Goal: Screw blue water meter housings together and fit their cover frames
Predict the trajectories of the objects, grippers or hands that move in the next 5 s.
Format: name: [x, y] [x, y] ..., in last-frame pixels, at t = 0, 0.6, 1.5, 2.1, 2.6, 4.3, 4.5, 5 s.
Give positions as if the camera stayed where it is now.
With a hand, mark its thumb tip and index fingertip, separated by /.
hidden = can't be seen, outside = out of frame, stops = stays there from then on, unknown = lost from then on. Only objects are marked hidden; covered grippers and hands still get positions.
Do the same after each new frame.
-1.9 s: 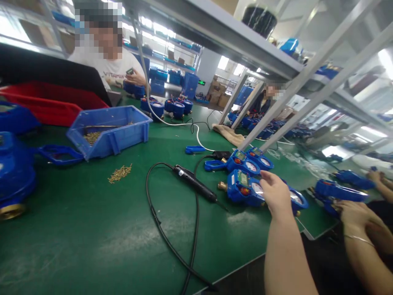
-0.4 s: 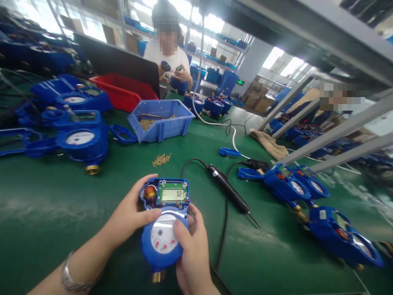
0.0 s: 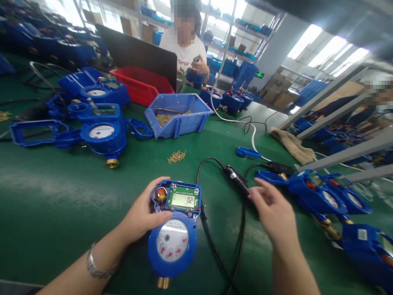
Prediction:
blue cover frame with window: [272, 178] [258, 192] [208, 242] [230, 260] [260, 282] [273, 224] [237, 190] [185, 193]
left hand: [173, 212]/[168, 179] [169, 203]/[166, 177] [210, 226]/[197, 208] [234, 229]/[230, 216] [260, 251]/[266, 267] [148, 206]/[148, 186] [139, 180]/[138, 179] [171, 216]/[156, 169]

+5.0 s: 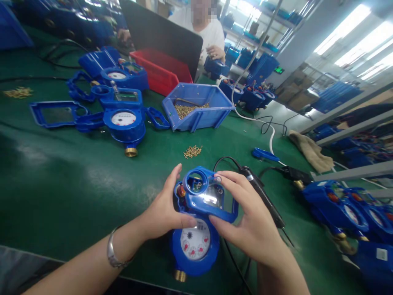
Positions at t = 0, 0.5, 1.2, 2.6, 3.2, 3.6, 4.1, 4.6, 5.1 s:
blue water meter: [194, 231] [195, 230] [196, 229] [199, 228] [204, 217] [196, 223] [197, 224] [191, 221] [164, 197]
blue cover frame with window: [210, 195] [201, 196] [200, 196] [201, 197] hidden hidden hidden hidden hidden
left hand: [196, 217]/[177, 164] [194, 231]/[180, 169] [196, 200]/[187, 177] [200, 199]/[192, 182] [177, 212]/[189, 194] [177, 200]/[192, 214] [192, 224]/[197, 219] [187, 219]/[192, 215] [154, 197]/[163, 197]
right hand: [214, 211]/[214, 178] [208, 212]/[200, 180] [205, 217]/[202, 184] [216, 178]/[205, 183] [223, 242]/[228, 208] [213, 249]/[211, 230] [211, 241]/[196, 234] [185, 233]/[186, 229] [189, 156]/[190, 157]

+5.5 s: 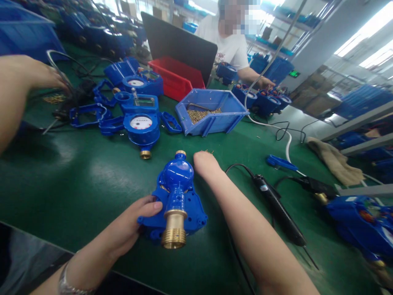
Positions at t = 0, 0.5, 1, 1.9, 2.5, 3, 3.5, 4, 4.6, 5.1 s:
blue water meter: [176, 199] [179, 200] [177, 200] [177, 201] [188, 206] [210, 223] stops
black electric screwdriver: [281, 211] [281, 211] [281, 211] [281, 211] [279, 209] [372, 233] [329, 192] [298, 187] [302, 189] [364, 273]
small brass screws: hidden [206, 189] [196, 193] [204, 228] hidden hidden hidden hidden hidden hidden
left hand: [165, 202]/[170, 205] [169, 202]/[179, 198] [168, 201]/[179, 199] [169, 201]/[178, 201] [180, 209]/[187, 206] [204, 225]/[207, 217] [204, 223]/[206, 213] [204, 221]/[202, 211] [206, 222]/[204, 213] [205, 222]/[205, 216]
right hand: [188, 160]/[191, 155] [203, 183]/[205, 187] [195, 195]/[198, 190] [205, 227]/[209, 232] [267, 203]/[274, 187] outside [301, 188]/[324, 165] [262, 192]/[275, 179] [265, 193]/[279, 173] [382, 266]/outside

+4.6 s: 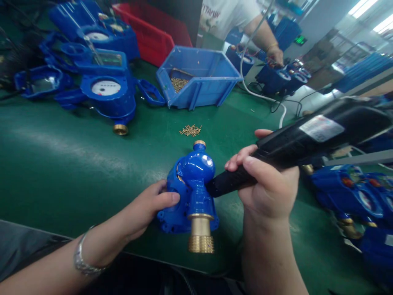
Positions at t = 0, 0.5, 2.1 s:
black electric screwdriver: [292, 150] [353, 238] [334, 246]
left hand: [185, 194]/[187, 186] [184, 194]/[188, 189] [190, 229]/[167, 179]
right hand: [247, 158]/[267, 132] [377, 225]/outside [354, 246]/[392, 197]

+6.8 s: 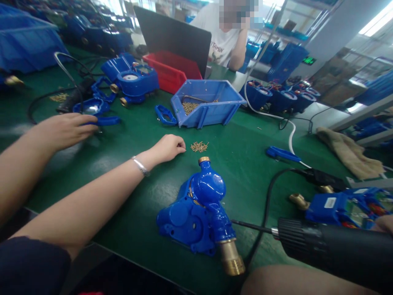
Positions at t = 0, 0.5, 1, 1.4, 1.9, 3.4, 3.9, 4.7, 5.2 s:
blue water meter: [198, 213] [198, 213] [198, 213] [200, 214] [204, 213] [201, 199] [201, 199] [213, 214] [221, 235]
black electric screwdriver: hidden hidden hidden [258, 176] [187, 162] hidden [147, 222] [260, 201] [279, 197]
small brass screw: [185, 150] [183, 166] [179, 219] [172, 205] hidden hidden hidden hidden hidden
left hand: [186, 151]/[184, 152] [168, 226]/[175, 241] [169, 231]/[179, 221] [185, 209]/[185, 193] [186, 210]/[181, 191] [186, 208]/[182, 191] [186, 207]/[181, 191] [196, 224]/[191, 205] [245, 221]/[240, 203]

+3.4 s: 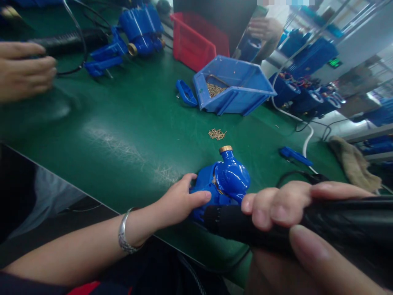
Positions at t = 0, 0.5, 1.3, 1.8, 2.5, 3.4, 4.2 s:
blue water meter: [221, 187] [221, 187] [232, 202] [243, 223] [227, 221] [251, 224] [222, 205]
black electric screwdriver: hidden hidden [298, 198] [302, 197] [320, 221] stops
left hand: [210, 193]/[199, 176] [211, 192]/[198, 176] [222, 209]/[208, 190] [276, 215]/[268, 197] [269, 235]/[274, 212] [294, 211]/[274, 193] [209, 178]/[207, 180]
right hand: [300, 222]/[333, 190] [291, 208]/[315, 180] unknown

